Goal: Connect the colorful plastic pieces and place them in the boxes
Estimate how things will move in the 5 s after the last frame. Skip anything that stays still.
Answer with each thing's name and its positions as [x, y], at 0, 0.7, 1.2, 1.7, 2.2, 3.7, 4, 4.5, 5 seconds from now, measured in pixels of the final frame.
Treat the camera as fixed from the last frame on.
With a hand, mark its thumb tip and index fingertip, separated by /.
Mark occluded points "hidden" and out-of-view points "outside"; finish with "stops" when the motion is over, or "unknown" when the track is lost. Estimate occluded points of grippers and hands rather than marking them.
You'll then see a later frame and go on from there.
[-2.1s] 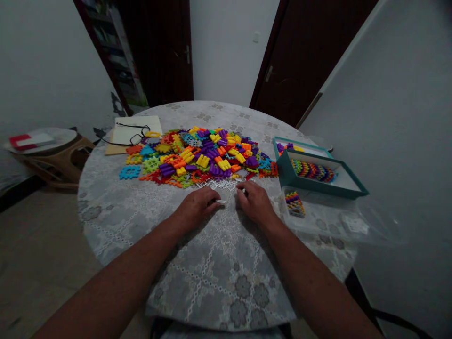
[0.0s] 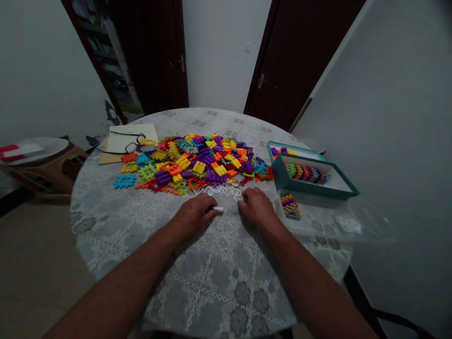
right hand: [240, 201]/[241, 199] [245, 196]/[239, 189] [226, 207]/[226, 210] [239, 197]/[239, 193] [239, 197]/[239, 195] [236, 201]/[234, 197] [243, 199]/[241, 190] [242, 196]/[244, 190] [232, 206]/[222, 204]

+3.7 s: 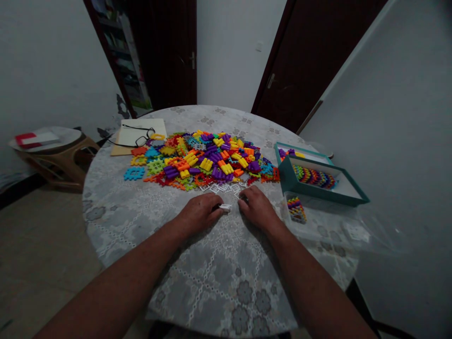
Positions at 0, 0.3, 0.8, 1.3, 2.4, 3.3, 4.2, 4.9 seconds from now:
stack of small white plastic pieces: [225, 207] [225, 207] [225, 207] [226, 205] [224, 206] [225, 204] [380, 211] [356, 229]
left hand: [223, 210]/[222, 210] [223, 210]/[222, 210] [223, 210]/[222, 210] [222, 210]/[222, 210] [223, 209]/[224, 208] [221, 208]/[224, 204] [223, 205]/[222, 202] [221, 201]/[219, 199]
right hand: [241, 200]/[239, 196] [248, 198]/[246, 189] [248, 196]/[250, 190] [237, 205]/[227, 202] [236, 193]/[239, 190] [231, 210]/[224, 202] [373, 213]/[371, 211] [388, 213]/[377, 208]

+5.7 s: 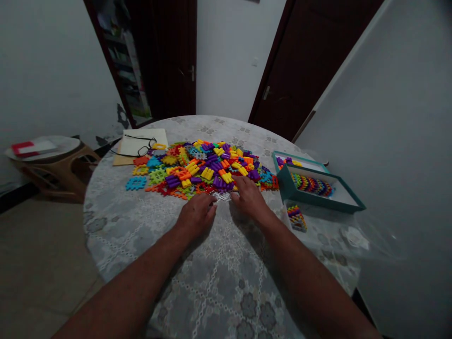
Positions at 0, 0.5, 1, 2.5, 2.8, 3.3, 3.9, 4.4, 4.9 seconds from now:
bunch of purple and yellow blocks: hidden [233, 183] [238, 193] [232, 197] [248, 190] [295, 157] [293, 162] stops
gray square plastic piece: hidden hidden hidden hidden [242, 200] [235, 246] stops
left hand: [214, 206]/[217, 203] [213, 205]/[217, 199] [220, 210]/[225, 197] [222, 201]/[224, 200] [221, 202]/[220, 207] [219, 205]/[218, 211] [217, 205]/[219, 209] [217, 203]/[219, 206] [216, 204]/[219, 202]
right hand: [233, 192]/[231, 177] [232, 194]/[227, 186] [240, 192]/[239, 183] [226, 200]/[227, 194] [240, 191]/[241, 188] [290, 144]/[296, 145] [292, 149]/[291, 149] [247, 168]/[251, 164] [236, 194]/[236, 186]

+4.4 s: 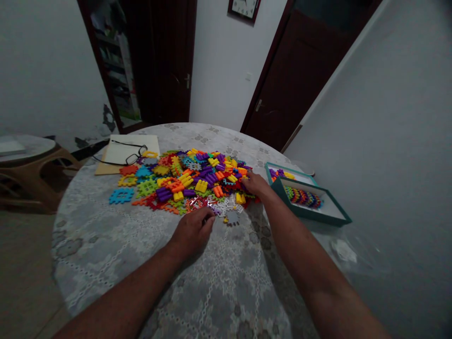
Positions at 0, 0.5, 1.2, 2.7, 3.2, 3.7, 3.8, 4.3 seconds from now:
handful of yellow and purple blocks: hidden hidden [229, 236] [230, 236] [225, 228] [223, 220] [225, 223] [228, 235]
red square plastic piece: hidden hidden [235, 224] [246, 221] stops
left hand: [212, 218]/[214, 221] [211, 219]/[214, 216] [221, 233]/[224, 219] [223, 248]/[226, 238] [226, 234]/[229, 220] [221, 219]/[219, 219] [223, 222]/[222, 219] [228, 236]/[228, 222]
right hand: [242, 180]/[246, 175] [231, 208]/[231, 198] [240, 230]/[236, 224] [231, 243]/[235, 242] [224, 235]/[225, 227] [235, 213]/[232, 215] [238, 210]/[235, 214] [225, 223]/[224, 223]

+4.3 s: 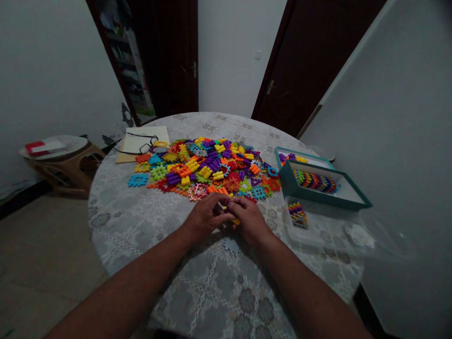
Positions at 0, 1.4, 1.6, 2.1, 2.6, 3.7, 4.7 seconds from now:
handful of yellow and purple blocks: [232, 215] [276, 179] [302, 149] [306, 156] [295, 158] stops
left hand: [231, 215]/[231, 203] [213, 196]/[214, 193] [212, 195]/[213, 192] [210, 198]/[211, 195] [211, 195]/[213, 191] [212, 201]/[214, 197] [207, 194]/[210, 191]
right hand: [226, 203]/[227, 203] [274, 168]/[271, 163] [299, 139]/[299, 140] [310, 142]/[310, 146] [304, 139]/[305, 136] [220, 202]/[215, 197] [220, 191]/[218, 182]

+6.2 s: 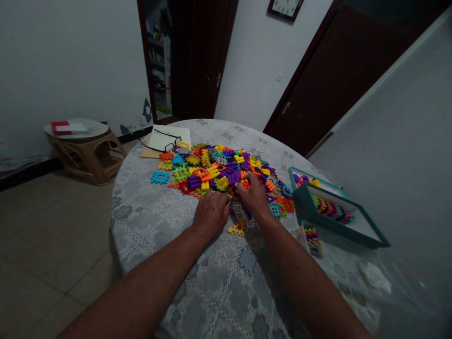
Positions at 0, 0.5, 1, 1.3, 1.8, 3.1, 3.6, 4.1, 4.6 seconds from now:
bunch of orange and purple blocks: [244, 184] [236, 187] [232, 187] [230, 186] [298, 166] [317, 182] stops
yellow triangular plastic piece: [237, 229] [237, 229] [237, 229] [237, 229] [237, 229] [237, 229] [237, 229] [243, 226] [238, 216]
left hand: [227, 205]/[228, 205] [227, 206]/[228, 202] [227, 206]/[227, 205] [225, 204]/[227, 205] [230, 204]/[230, 205] [232, 206]/[231, 209] [239, 221]/[241, 219] [238, 234]/[240, 226] [231, 220]/[234, 220]
right hand: [240, 184]/[241, 180] [232, 186]/[231, 181] [228, 192]/[226, 186] [226, 190]/[225, 183] [288, 165]/[289, 163] [317, 167]/[314, 164] [247, 266]/[246, 247] [255, 257]/[253, 246] [247, 265]/[248, 245]

